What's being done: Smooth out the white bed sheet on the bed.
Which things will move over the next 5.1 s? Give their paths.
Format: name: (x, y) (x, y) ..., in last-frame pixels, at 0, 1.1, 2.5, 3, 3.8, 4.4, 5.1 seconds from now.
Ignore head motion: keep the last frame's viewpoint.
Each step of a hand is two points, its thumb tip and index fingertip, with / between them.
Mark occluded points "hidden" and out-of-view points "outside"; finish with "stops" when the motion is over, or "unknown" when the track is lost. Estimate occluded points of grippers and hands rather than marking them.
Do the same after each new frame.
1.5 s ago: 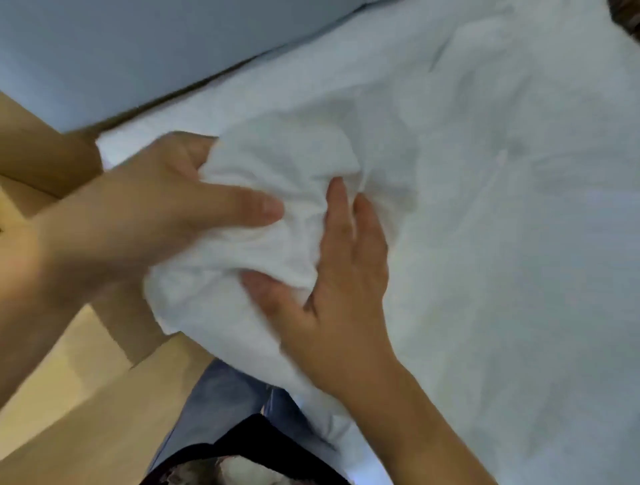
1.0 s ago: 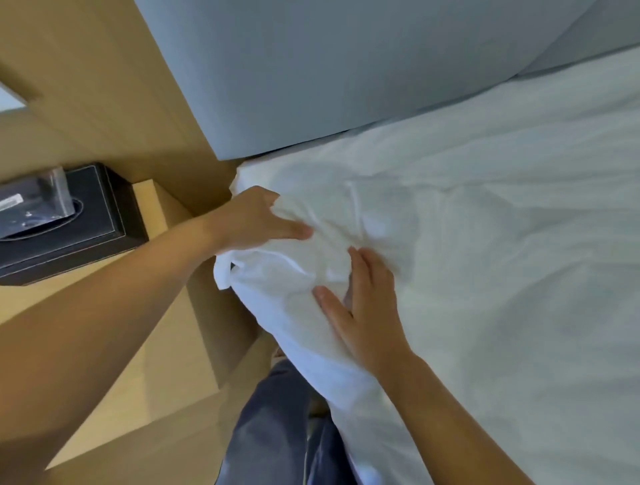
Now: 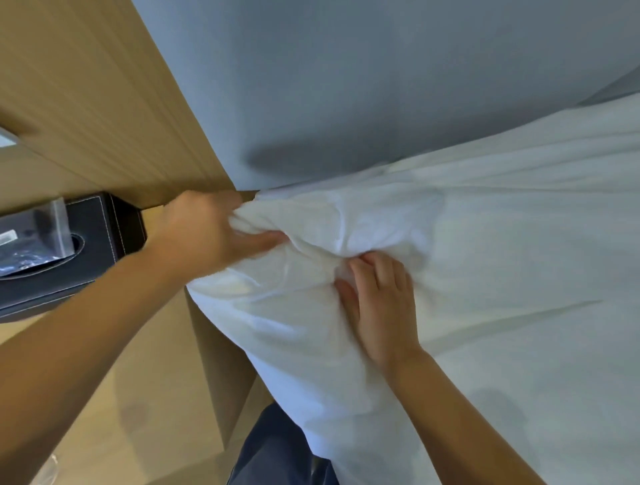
white duvet: (460, 310) (476, 304) (453, 304) (460, 313) (581, 269) outside outside
left hand: (289, 236)/(241, 233) (282, 237)/(249, 245) (321, 184)/(308, 195) (380, 237)/(339, 226) (387, 204)/(387, 179) (579, 190)/(555, 200) (521, 142)/(487, 156)
right hand: (341, 280)/(356, 264) (382, 258)/(391, 289) (431, 210)/(434, 202) (430, 232)/(442, 216) (425, 201)/(446, 190) (590, 204)/(594, 155) (575, 142)/(610, 112)

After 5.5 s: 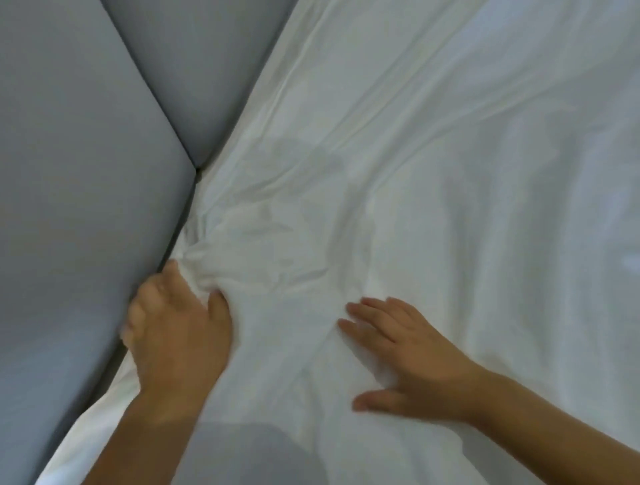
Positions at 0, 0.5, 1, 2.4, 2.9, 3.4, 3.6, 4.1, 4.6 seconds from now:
white duvet: (430, 220) (439, 321) (481, 349) (630, 464) outside outside outside outside outside
left hand: (210, 285)/(169, 272) (346, 436)/(345, 426) (344, 454)/(305, 407) outside outside outside outside outside outside
right hand: (352, 402)/(340, 320) (361, 427)/(357, 372) (419, 431)/(413, 427) outside outside outside outside outside outside

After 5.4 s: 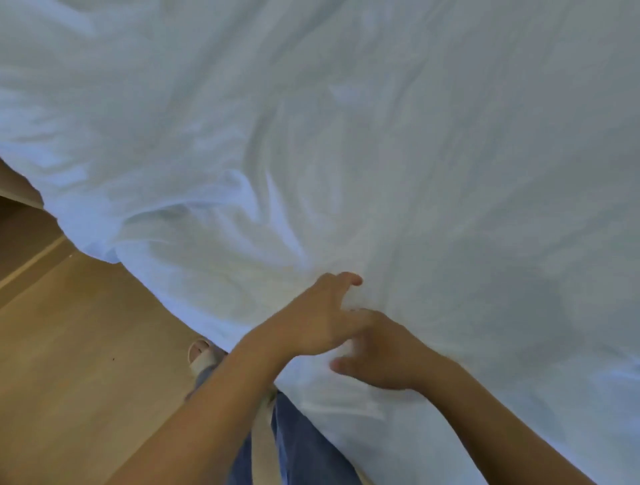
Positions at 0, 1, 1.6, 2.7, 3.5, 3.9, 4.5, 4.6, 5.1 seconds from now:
white duvet: (370, 170) (346, 143) (335, 148) (432, 169) (436, 177) (451, 173) (507, 281) (485, 271) (505, 263)
left hand: (373, 321)/(360, 276) (336, 207)/(319, 174) (365, 229)/(374, 240) (426, 355)/(411, 349) (540, 405)/(590, 370) (603, 407)/outside outside outside outside
right hand: (329, 350)/(324, 324) (377, 191)/(361, 166) (382, 216)/(371, 201) (494, 382)/(502, 349) (615, 415)/outside outside outside outside outside

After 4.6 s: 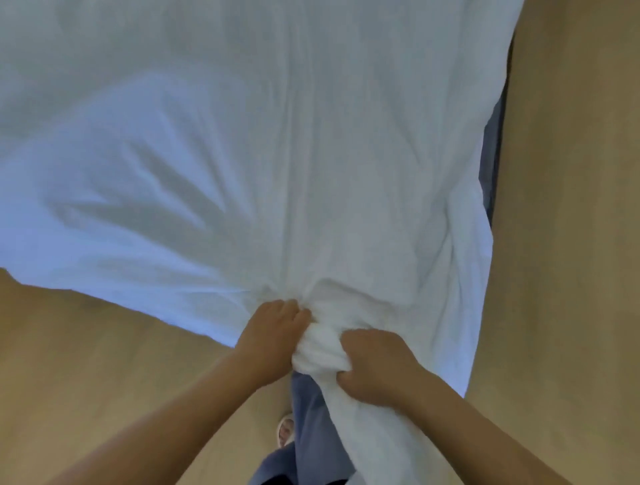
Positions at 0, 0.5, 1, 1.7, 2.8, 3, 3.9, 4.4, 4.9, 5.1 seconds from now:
white duvet: (260, 150) (277, 139) (277, 139) outside (94, 49) (97, 59) (76, 49) (38, 23) (49, 21) (53, 23)
left hand: (298, 360)/(305, 326) (378, 290)/(347, 249) (434, 202)/(425, 137) (256, 22)/outside outside/(13, 14) (98, 82)/(72, 41) (188, 38)/(175, 18) outside outside outside
right hand: (333, 364)/(334, 349) (406, 302)/(414, 293) (458, 200)/(451, 206) outside (28, 25)/(90, 42) (70, 66)/(80, 44) outside outside outside outside

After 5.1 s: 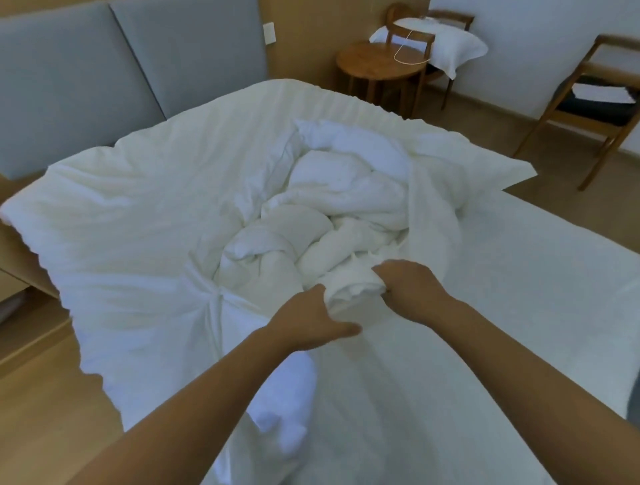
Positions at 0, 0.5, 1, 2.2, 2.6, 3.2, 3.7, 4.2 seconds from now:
white duvet: (250, 220) (255, 219) (256, 223) (264, 246) (272, 253) (282, 264) (327, 332) (329, 361)
left hand: (353, 315)/(338, 298) (397, 280)/(396, 280) (366, 301)/(364, 309) (331, 363)/(324, 350) (253, 374)/(202, 351) (304, 436)/(306, 454) outside outside
right hand: (376, 278)/(374, 278) (388, 262)/(380, 271) (398, 335)/(398, 294) (453, 389)/(451, 386) (421, 379)/(414, 369) (449, 446)/(438, 434) outside outside

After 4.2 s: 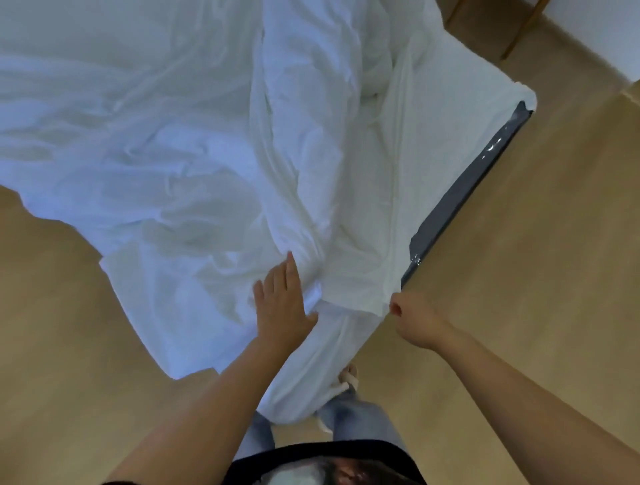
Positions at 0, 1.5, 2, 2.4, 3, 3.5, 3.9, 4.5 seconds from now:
white duvet: (220, 130) (287, 245) (296, 227) (296, 227) (296, 227) (287, 73) (272, 99) (301, 99)
left hand: (314, 307)/(285, 251) outside (332, 451)/(290, 456) (441, 276)/(401, 265) (550, 85)/(542, 49) (466, 45)/(461, 13) (413, 73)/(405, 48) (480, 51)/(484, 46)
right hand: (397, 312)/(397, 317) (340, 435)/(355, 433) (347, 389)/(335, 384) (452, 253)/(438, 247) (547, 117)/(534, 110) (487, 45)/(479, 45) (439, 37)/(438, 48) (498, 22)/(493, 22)

